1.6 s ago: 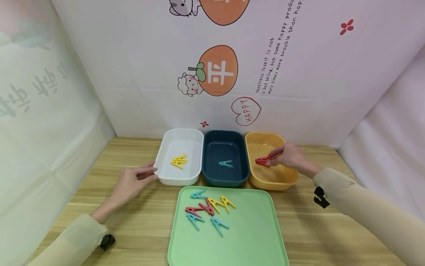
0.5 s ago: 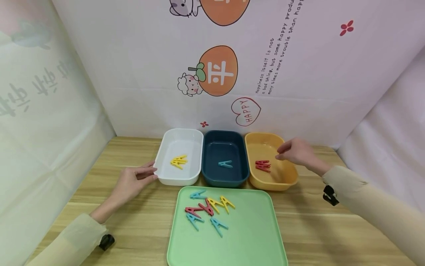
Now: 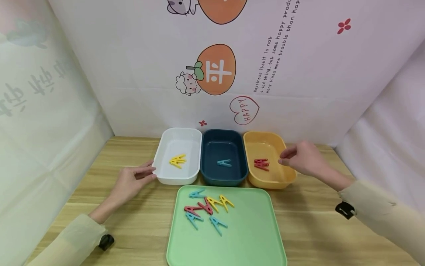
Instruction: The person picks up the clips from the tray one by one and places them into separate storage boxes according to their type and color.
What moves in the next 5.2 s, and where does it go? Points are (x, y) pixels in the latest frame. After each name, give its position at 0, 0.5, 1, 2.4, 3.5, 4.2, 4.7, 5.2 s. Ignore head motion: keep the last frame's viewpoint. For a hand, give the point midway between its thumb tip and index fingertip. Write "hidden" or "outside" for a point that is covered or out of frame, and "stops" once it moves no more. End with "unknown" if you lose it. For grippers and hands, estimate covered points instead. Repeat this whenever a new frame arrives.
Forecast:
yellow clothespin: (225, 202) (225, 202) (225, 202) (225, 202) (231, 205) (234, 208) (237, 208) (238, 208)
right hand: (283, 161) (279, 176) (266, 189) (230, 206) (238, 212) (245, 212) (247, 212) (248, 213)

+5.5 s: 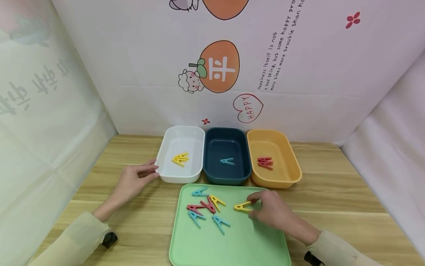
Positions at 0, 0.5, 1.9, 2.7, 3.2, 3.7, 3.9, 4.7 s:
yellow clothespin: (242, 207) (243, 207) (246, 197) (244, 179) (233, 165) (220, 155) (215, 152) (197, 143)
right hand: (252, 210) (252, 207) (256, 198) (255, 181) (245, 166) (232, 156) (226, 153) (206, 144)

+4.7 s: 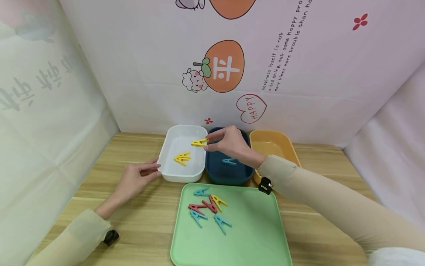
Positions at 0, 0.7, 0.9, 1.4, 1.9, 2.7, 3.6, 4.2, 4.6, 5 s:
yellow clothespin: (200, 143) (191, 136) (189, 137) (183, 141) (179, 144) (182, 150) stops
right hand: (209, 144) (197, 136) (195, 137) (189, 140) (185, 143) (194, 148) (234, 185) (250, 201) (252, 205) (245, 208)

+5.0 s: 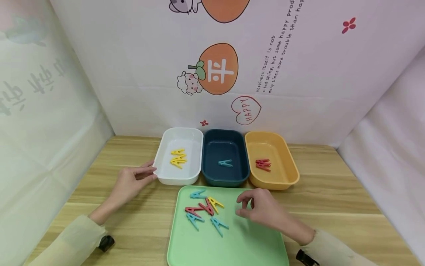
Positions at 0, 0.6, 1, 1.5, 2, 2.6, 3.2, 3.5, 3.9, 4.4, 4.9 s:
yellow clothespin: (214, 203) (214, 203) (214, 203) (218, 204) (223, 208) (229, 210) (233, 210) (235, 211) (238, 211) (242, 215) (245, 215)
right hand: (241, 209) (226, 210) (220, 210) (225, 210) (232, 213) (237, 214) (243, 214) (245, 214) (247, 216) (251, 216) (253, 215)

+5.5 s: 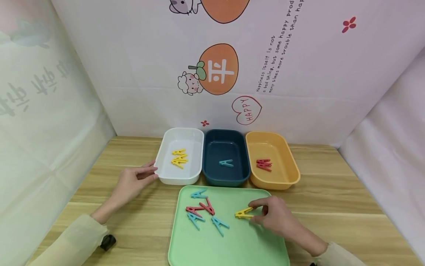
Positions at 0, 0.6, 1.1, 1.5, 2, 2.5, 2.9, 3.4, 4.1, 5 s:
yellow clothespin: (244, 214) (245, 211) (246, 206) (246, 196) (244, 184) (240, 169) (230, 162) (213, 154) (194, 147) (179, 153)
right hand: (253, 215) (254, 213) (255, 207) (256, 197) (255, 185) (251, 169) (241, 162) (224, 154) (203, 147) (188, 153)

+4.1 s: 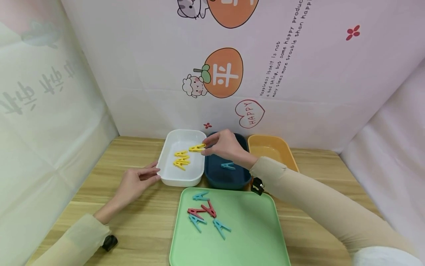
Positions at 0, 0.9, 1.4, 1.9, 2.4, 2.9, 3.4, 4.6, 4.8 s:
yellow clothespin: (197, 149) (182, 155) (177, 160) (182, 172) (188, 173) stops
right hand: (206, 149) (191, 155) (185, 159) (185, 161) (192, 158) (203, 170) (224, 190) (240, 212) (240, 213)

